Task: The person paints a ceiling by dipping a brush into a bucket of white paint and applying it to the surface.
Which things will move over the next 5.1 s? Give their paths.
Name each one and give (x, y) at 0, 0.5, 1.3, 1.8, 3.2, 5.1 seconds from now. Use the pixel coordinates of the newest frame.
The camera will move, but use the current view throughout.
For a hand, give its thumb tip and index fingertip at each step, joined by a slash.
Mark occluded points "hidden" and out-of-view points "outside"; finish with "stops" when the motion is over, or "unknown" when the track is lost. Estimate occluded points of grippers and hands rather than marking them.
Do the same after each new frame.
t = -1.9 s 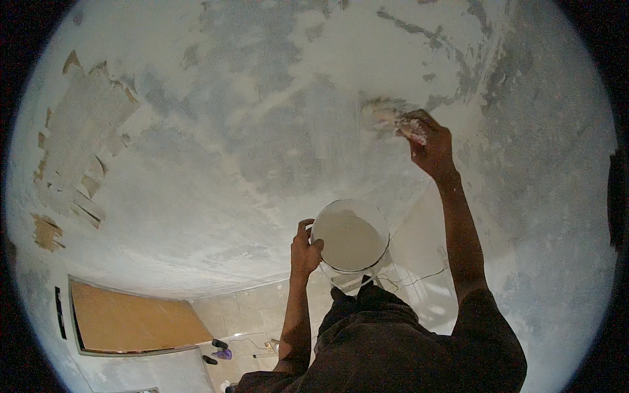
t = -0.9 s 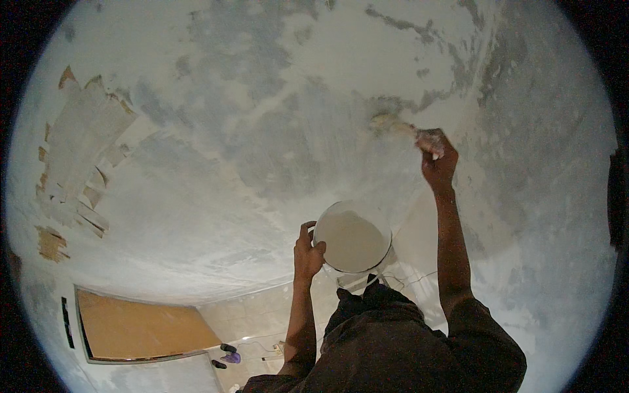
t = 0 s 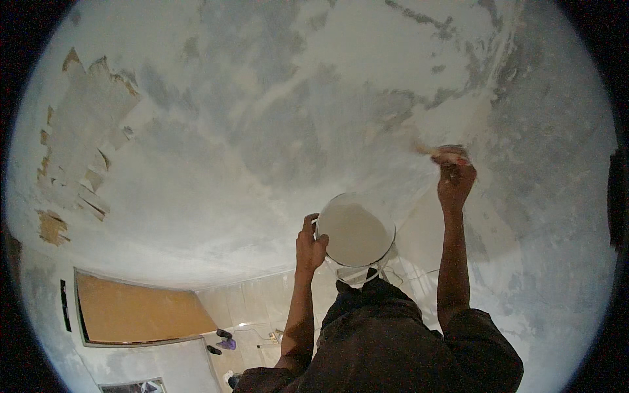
paintbrush with red-tipped handle: (436, 153) (353, 239) (394, 215) (393, 224) (466, 152) (381, 178)
right hand: (439, 158)/(436, 156) (354, 246)/(357, 239) (404, 214)/(403, 212) (400, 225)/(401, 222) (465, 173)/(469, 167) (390, 180)/(396, 171)

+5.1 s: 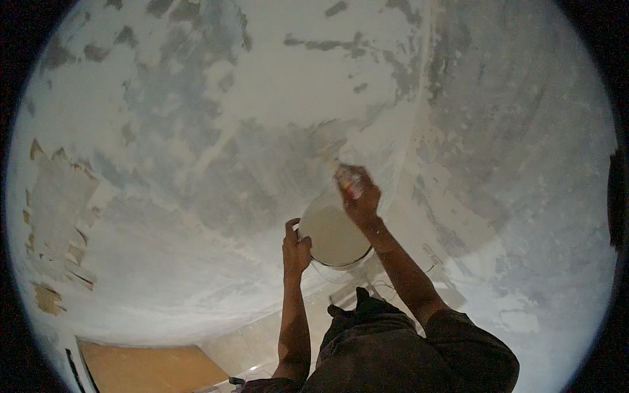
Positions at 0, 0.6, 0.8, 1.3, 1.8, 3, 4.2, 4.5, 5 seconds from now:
paintbrush with red-tipped handle: (342, 173) (340, 172) (345, 167) (351, 108) (356, 130) (351, 168) (363, 122) (360, 158) (358, 139)
right hand: (350, 173)/(353, 164) (350, 181)/(347, 173) (351, 175)/(345, 171) (367, 132)/(361, 121) (372, 144)/(360, 141) (369, 188)/(358, 179) (379, 141)/(369, 128) (373, 173)/(364, 162) (372, 156)/(366, 151)

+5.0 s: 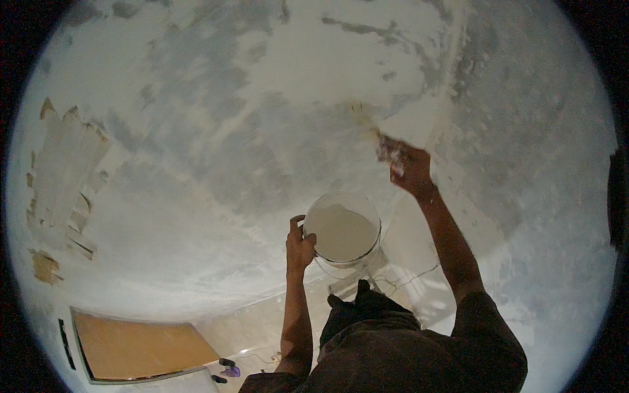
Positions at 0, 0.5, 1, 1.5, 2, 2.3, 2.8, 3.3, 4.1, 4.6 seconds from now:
paintbrush with red-tipped handle: (377, 138) (395, 104) (359, 147) (355, 163) (358, 112) (346, 147) (356, 112) (339, 58) (329, 124) (340, 71)
right hand: (390, 159)/(383, 153) (411, 122)/(400, 113) (375, 159)/(366, 150) (364, 168)/(353, 163) (377, 137)/(366, 123) (359, 156)/(349, 147) (375, 135)/(366, 123) (356, 92)/(350, 72) (351, 138)/(339, 134) (354, 102)/(351, 81)

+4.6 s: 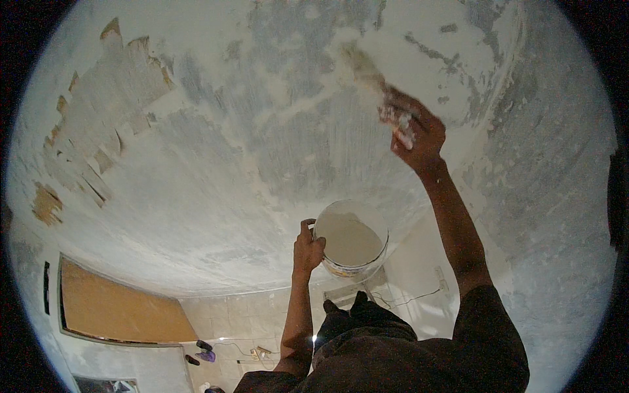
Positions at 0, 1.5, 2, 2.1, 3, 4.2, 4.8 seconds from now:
paintbrush with red-tipped handle: (381, 91) (367, 191) (371, 190) (369, 183) (386, 173) (391, 168) (393, 166)
right hand: (388, 124)/(389, 103) (377, 208)/(370, 196) (380, 204)/(371, 194) (379, 199)/(370, 188) (396, 183)/(390, 175) (402, 181)/(394, 169) (401, 180)/(397, 167)

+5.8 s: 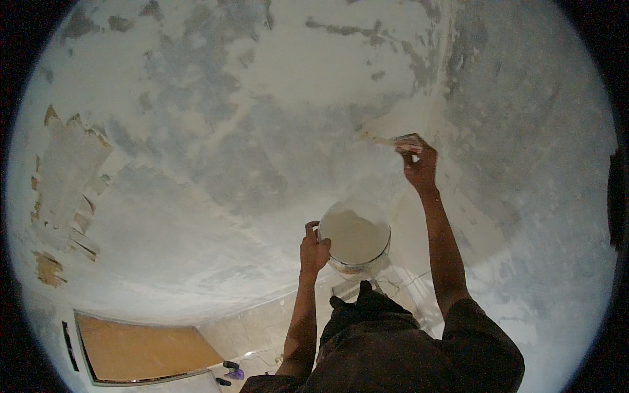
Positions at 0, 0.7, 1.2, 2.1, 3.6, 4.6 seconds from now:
paintbrush with red-tipped handle: (393, 142) (384, 141) (375, 144) (383, 137) (400, 100) (368, 222)
right hand: (400, 146)/(399, 145) (395, 147)/(388, 144) (386, 156)/(381, 145) (395, 142)/(390, 136) (415, 109)/(409, 100) (371, 224)/(370, 218)

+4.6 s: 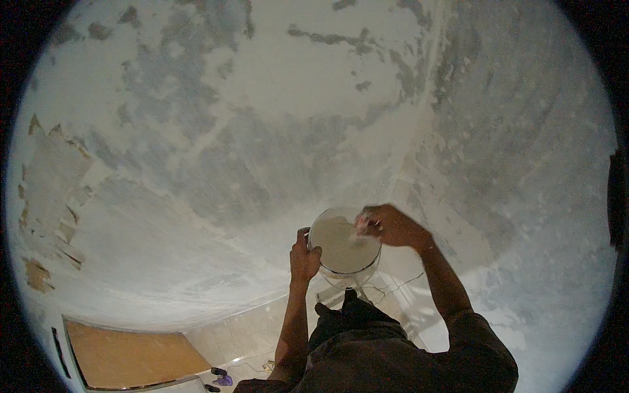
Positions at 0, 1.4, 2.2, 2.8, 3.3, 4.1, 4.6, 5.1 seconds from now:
white paint bucket: (345, 244) (368, 242) (406, 208) (413, 210) (411, 209) (408, 210) stops
paintbrush with red-tipped handle: (361, 228) (437, 226) (498, 90) (468, 109) (458, 116) (480, 88) (483, 84) (461, 149)
left hand: (318, 250)/(309, 232) (333, 233)/(335, 208) (375, 192)/(375, 176) (386, 193)/(386, 177) (385, 194)/(385, 177) (381, 194)/(382, 176) (382, 195)/(382, 175) (382, 199)/(382, 180)
right hand: (365, 230)/(363, 225) (438, 226)/(437, 224) (494, 90)/(499, 88) (467, 112)/(474, 107) (458, 112)/(464, 113) (470, 92)/(483, 85) (474, 91)/(484, 82) (454, 153)/(468, 145)

